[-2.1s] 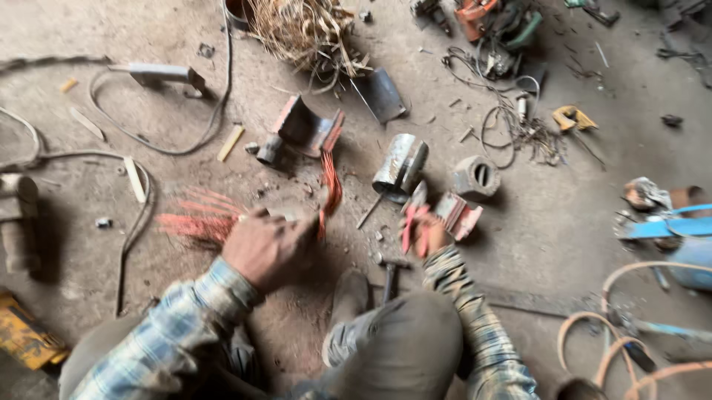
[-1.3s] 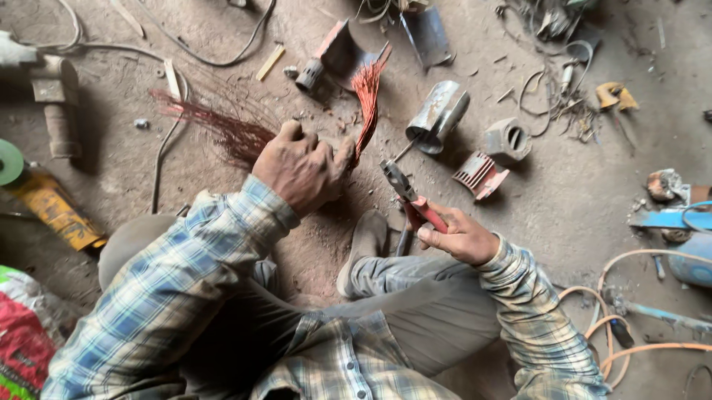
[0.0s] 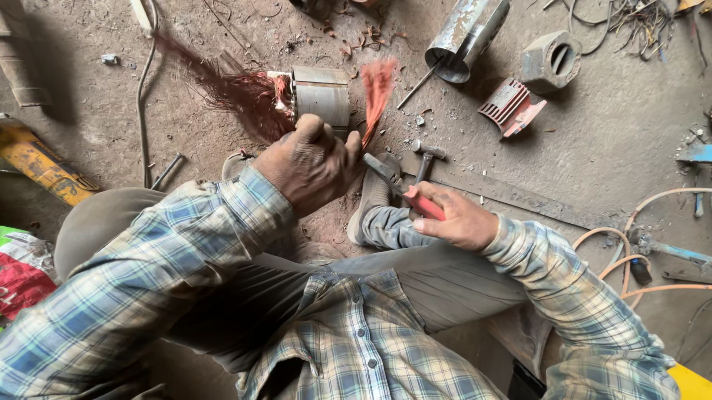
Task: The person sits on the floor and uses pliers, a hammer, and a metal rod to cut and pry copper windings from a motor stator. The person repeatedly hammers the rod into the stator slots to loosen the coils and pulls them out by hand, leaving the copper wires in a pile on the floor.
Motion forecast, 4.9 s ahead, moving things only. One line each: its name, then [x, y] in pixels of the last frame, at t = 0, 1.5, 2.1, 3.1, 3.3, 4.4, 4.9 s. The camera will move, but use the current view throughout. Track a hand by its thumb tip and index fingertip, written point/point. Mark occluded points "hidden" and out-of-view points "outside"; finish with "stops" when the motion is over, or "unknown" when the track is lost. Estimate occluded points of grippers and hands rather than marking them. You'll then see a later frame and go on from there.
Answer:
red-handled pliers: [403, 189] [400, 208] [397, 213] [414, 186] [411, 186] [392, 176] [408, 190]
bundle of copper wire: [339, 150] [368, 182] [378, 180] [340, 153] [339, 153] [344, 141] [352, 161]
left hand: [342, 163]/[351, 128] [345, 195]/[390, 160] [359, 187]/[402, 147] [344, 155]/[366, 109] [345, 152]/[363, 107] [328, 164]/[353, 120] [343, 167]/[371, 124]
right hand: [412, 228]/[402, 201] [425, 250]/[376, 212] [422, 252]/[370, 227] [417, 212]/[407, 169] [416, 212]/[404, 169] [409, 215]/[390, 186] [415, 219]/[400, 179]

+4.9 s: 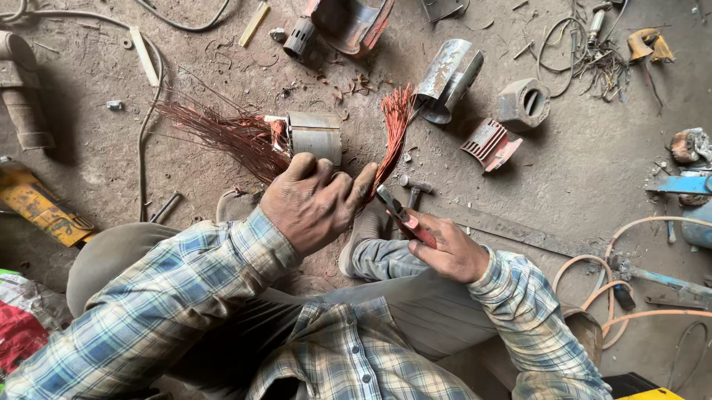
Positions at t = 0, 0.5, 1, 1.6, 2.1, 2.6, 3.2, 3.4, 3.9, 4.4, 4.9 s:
red-handled pliers: [404, 217] [402, 226] [393, 217] [384, 210] [373, 149] [361, 85] stops
bundle of copper wire: [350, 194] [357, 203] [373, 205] [338, 161] [336, 157] [381, 229] [375, 94] [371, 66] [339, 89] [354, 154] [333, 190]
left hand: [343, 200]/[368, 160] [347, 212]/[373, 169] [356, 227]/[364, 194] [329, 161]/[320, 154] [317, 180]/[314, 159] [366, 260]/[364, 242] [405, 102]/[386, 102] [401, 68]/[384, 65] [357, 38]/[324, 38] [352, 192]/[391, 180] [313, 186]/[306, 175]
right hand: [411, 245]/[396, 208] [411, 260]/[400, 211] [421, 207]/[437, 188] [394, 235]/[387, 222] [459, 161]/[471, 151] [382, 228]/[363, 216] [403, 118]/[369, 84] [386, 123]/[382, 60] [306, 174]/[347, 59] [371, 204]/[347, 184] [345, 213]/[340, 188]

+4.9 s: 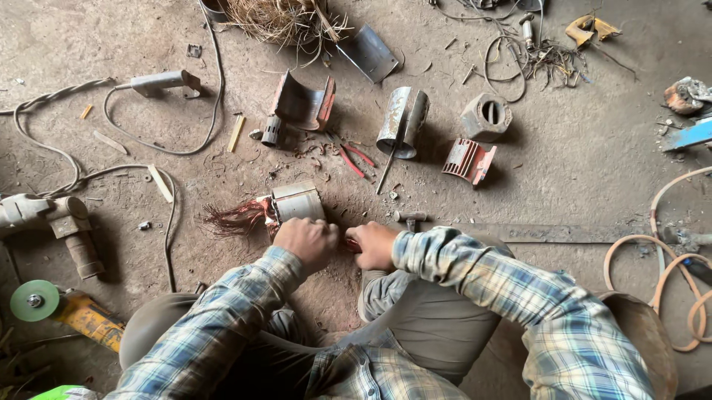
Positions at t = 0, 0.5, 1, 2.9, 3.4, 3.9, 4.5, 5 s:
bundle of copper wire: [348, 241] [350, 233] [349, 223] hidden hidden hidden hidden hidden
motor stator with copper windings: [296, 207] [296, 207] [296, 207] [296, 207] [296, 207] [296, 207] [315, 217] [318, 219]
left hand: [329, 240]/[322, 234] [337, 228]/[326, 221] [350, 238]/[329, 244] [503, 266]/[503, 256] [426, 189]/[425, 177] [251, 267]/[245, 250] [280, 213]/[279, 215] [294, 229]/[293, 231]
right hand: [364, 259]/[356, 239] [360, 252]/[351, 229] [351, 209]/[360, 213] [654, 264]/[649, 266] [661, 331]/[667, 325] [509, 243]/[515, 220] [343, 194]/[344, 179] [322, 197]/[328, 194]

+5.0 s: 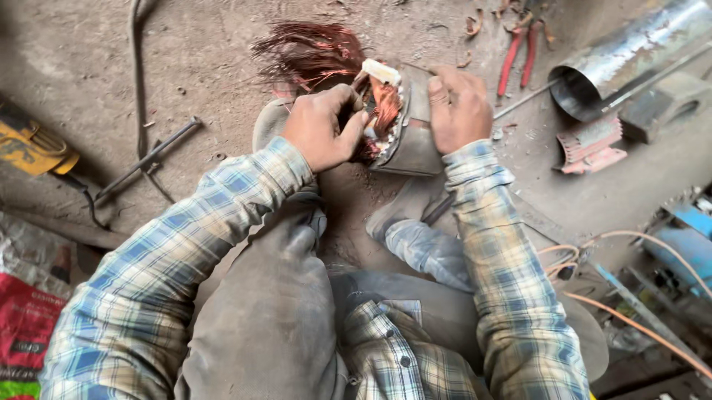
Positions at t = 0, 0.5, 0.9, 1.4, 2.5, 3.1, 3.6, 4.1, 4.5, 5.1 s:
motor stator with copper windings: [403, 117] [395, 113] [392, 116] [392, 117] [466, 128] [465, 128] [463, 140] [468, 142] [472, 138] [466, 139]
metal hammer: [442, 207] [442, 207] [442, 207] [442, 207] [442, 207] [486, 170] [486, 163] [446, 152] [452, 158] [481, 152]
left hand: [362, 117]/[355, 110] [369, 140]/[348, 129] [369, 138]/[348, 132] [331, 112]/[324, 107] [426, 174]/[456, 102] [423, 170]/[453, 95] [430, 177]/[448, 107] [431, 182]/[462, 107] stops
right hand: [434, 79]/[436, 68] [427, 87]/[429, 76] [425, 93]/[429, 80] [435, 83]/[434, 77] unknown

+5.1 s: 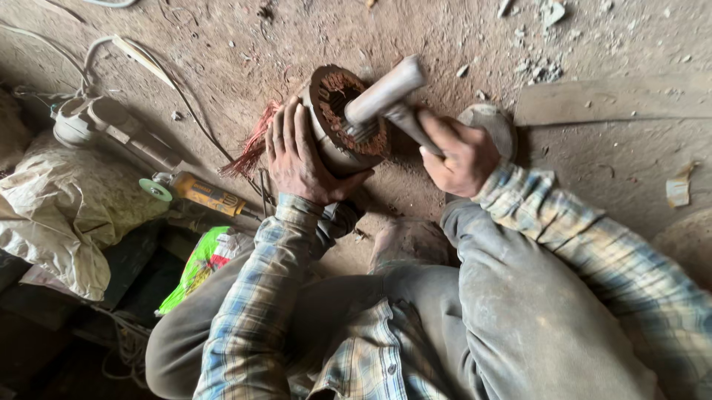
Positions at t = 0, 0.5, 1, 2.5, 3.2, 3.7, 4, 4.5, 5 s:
motor stator with copper windings: [337, 120] [337, 122] [323, 129] [313, 110] stops
metal hammer: [398, 108] [428, 93] [446, 93] hidden [526, 62] stops
thin metal rod: outside outside outside [535, 35] [516, 104] [480, 61] [535, 78] [462, 73] [458, 70]
left hand: [369, 170]/[297, 101] [367, 169]/[298, 100] [354, 170]/[287, 103] [290, 37]/[300, 45] [429, 131]/[492, 55] [459, 147]/[469, 119] [500, 85]/[491, 89] [435, 91]/[436, 81] [432, 88]/[434, 76]
right hand: [429, 140]/[423, 106] [437, 138]/[437, 103] [464, 136]/[465, 92] [503, 69]/[511, 45] [499, 121]/[461, 111] [487, 52]/[465, 82] [465, 95]/[462, 74] [403, 119]/[401, 115] [401, 113]/[397, 109]

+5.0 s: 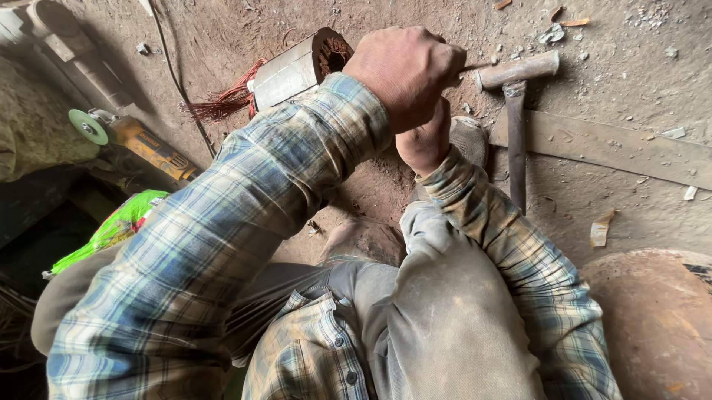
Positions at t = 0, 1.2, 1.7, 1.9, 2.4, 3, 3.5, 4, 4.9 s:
motor stator with copper windings: [298, 72] [298, 72] [298, 72] [298, 72] [298, 72] [298, 72] [298, 72] [298, 72] [341, 76]
metal hammer: [515, 94] outside outside [690, 49] outside [592, 66] [593, 83] [570, 86] [568, 100]
thin metal rod: [465, 69] [465, 68] [467, 67] [461, 73] [459, 69] [465, 71] [460, 79] [449, 85] [422, 95]
left hand: [434, 81]/[438, 69] [440, 55]/[434, 70] [438, 62]/[453, 64] [444, 74]/[451, 72] [433, 73]/[437, 71] [442, 72]/[440, 77] [430, 72]/[429, 86] [433, 79]/[447, 75] [391, 116]/[360, 27]
right hand: [397, 100]/[394, 95] [645, 111]/outside [631, 120]/outside [616, 93]/[697, 42] [664, 96]/outside [582, 116]/[662, 66] [589, 128]/[671, 94] [603, 134]/[682, 100] [560, 147]/[618, 120]

